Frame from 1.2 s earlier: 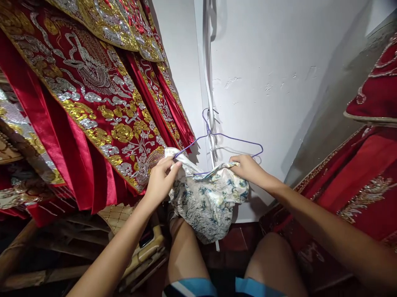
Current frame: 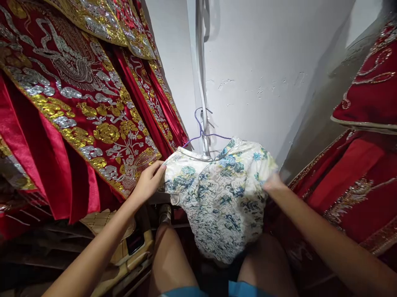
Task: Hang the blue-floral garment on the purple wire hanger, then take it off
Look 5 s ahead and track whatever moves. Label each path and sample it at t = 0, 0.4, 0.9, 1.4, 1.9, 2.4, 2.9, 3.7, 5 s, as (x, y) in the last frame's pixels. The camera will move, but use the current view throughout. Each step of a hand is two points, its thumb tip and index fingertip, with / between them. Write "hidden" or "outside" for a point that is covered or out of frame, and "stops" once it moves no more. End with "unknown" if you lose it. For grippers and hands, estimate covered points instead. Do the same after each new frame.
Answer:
blue-floral white garment: (220, 196) (216, 182) (169, 245) (209, 195) (201, 197) (203, 195) (219, 189) (211, 192) (217, 191)
purple wire hanger: (205, 144) (188, 139) (160, 207) (210, 134) (208, 149) stops
left hand: (168, 165)/(171, 167) (173, 163)/(169, 171) (199, 173)/(196, 173) (161, 190)/(179, 187) (205, 224)/(199, 210) unknown

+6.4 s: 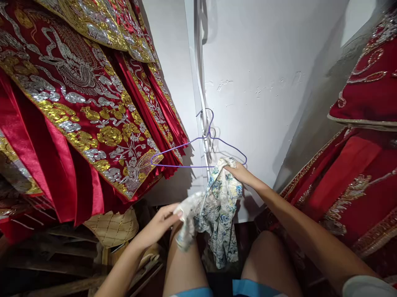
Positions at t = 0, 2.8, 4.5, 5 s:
blue-floral white garment: (216, 206) (223, 198) hidden hidden
left hand: (185, 213)/(188, 217) (171, 172)/(168, 167) unknown
right hand: (224, 166)/(227, 170) (281, 153)/(253, 157) (261, 264)/(235, 244) (243, 238)/(227, 238)

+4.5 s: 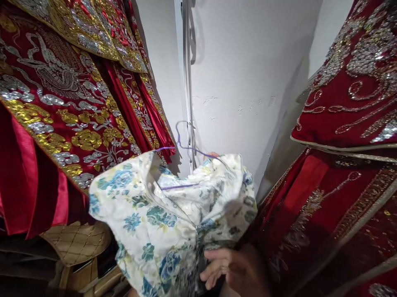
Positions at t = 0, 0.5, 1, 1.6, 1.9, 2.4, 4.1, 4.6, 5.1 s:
blue-floral white garment: hidden hidden (182, 216) (183, 208) (193, 200) (198, 199) (205, 199) (209, 246) (207, 266)
right hand: (227, 278)/(206, 256) (215, 250)/(201, 251) (207, 224)/(208, 234) (204, 223)/(206, 241) (194, 233)/(193, 246) (194, 169)/(192, 177) (211, 222)/(212, 236) (209, 217)/(204, 232) unknown

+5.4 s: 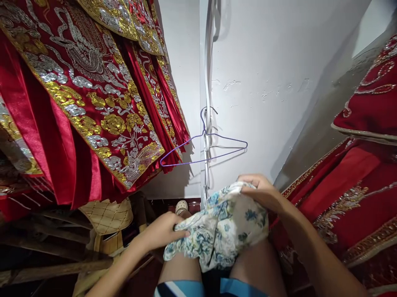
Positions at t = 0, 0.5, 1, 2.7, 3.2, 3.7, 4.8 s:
blue-floral white garment: (223, 227) (200, 202) (203, 199) (217, 180) (156, 241) (206, 195) (204, 192)
purple wire hanger: (204, 146) (204, 146) (211, 150) (200, 137) (155, 194) (222, 143) (215, 148)
left hand: (193, 233)/(180, 240) (163, 182)/(161, 194) (183, 153)/(189, 148) (169, 151)/(170, 149) (181, 162)/(180, 168) unknown
right hand: (238, 189)/(237, 193) (224, 164)/(226, 168) (227, 172)/(234, 178) (267, 142)/(253, 142) (215, 195)/(209, 178) (273, 166)/(266, 169) (216, 211)/(221, 224)

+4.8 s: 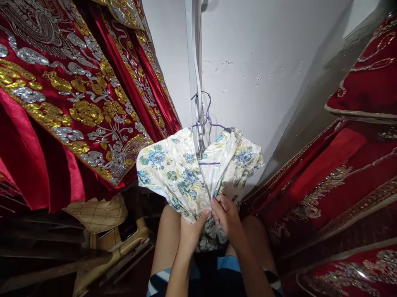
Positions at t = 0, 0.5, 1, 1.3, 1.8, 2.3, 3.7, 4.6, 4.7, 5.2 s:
blue-floral white garment: (198, 183) (196, 181) (200, 179) (205, 176) (206, 179) (207, 174) (218, 174) (209, 220) (225, 224) (223, 235)
left hand: (209, 209)/(201, 197) (206, 213)/(198, 199) (193, 208)/(174, 202) (216, 212)/(216, 213) (213, 217)/(210, 225) (216, 218)/(215, 221) (164, 178)/(164, 169) (203, 197)/(207, 204) (231, 212)/(237, 220) (225, 200)/(233, 199)
right hand: (211, 201)/(217, 213) (206, 207)/(214, 218) (223, 205)/(226, 218) (214, 209)/(214, 219) (213, 172)/(214, 179) (217, 141)/(215, 149) (218, 193)/(225, 205) (226, 196)/(217, 213) (228, 194)/(217, 212) (217, 210)/(216, 211)

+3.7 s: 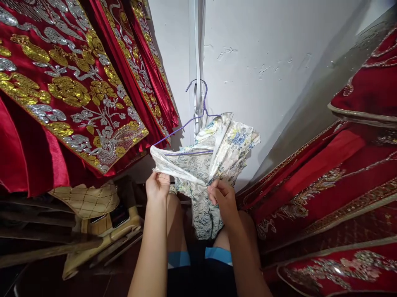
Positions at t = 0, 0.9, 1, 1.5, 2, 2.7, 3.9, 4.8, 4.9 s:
blue-floral white garment: (211, 169) (197, 214) (213, 218) (210, 228) (214, 235) (191, 194) (197, 185) (196, 189) (196, 188)
purple wire hanger: (202, 130) (202, 130) (202, 130) (202, 130) (202, 130) (202, 130) (213, 129) stops
left hand: (156, 170)/(157, 160) (193, 191)/(196, 198) (220, 207)/(225, 216) (215, 195)/(223, 194) (181, 233)/(164, 232) (160, 185)/(156, 191) (147, 150)/(148, 147) (144, 148)/(149, 142) (142, 150)/(148, 144)
right hand: (209, 187)/(215, 199) (216, 191)/(206, 207) (219, 189)/(207, 206) (207, 204)/(206, 205) (237, 245)/(233, 234) (208, 153)/(205, 156) (229, 159)/(234, 166) stops

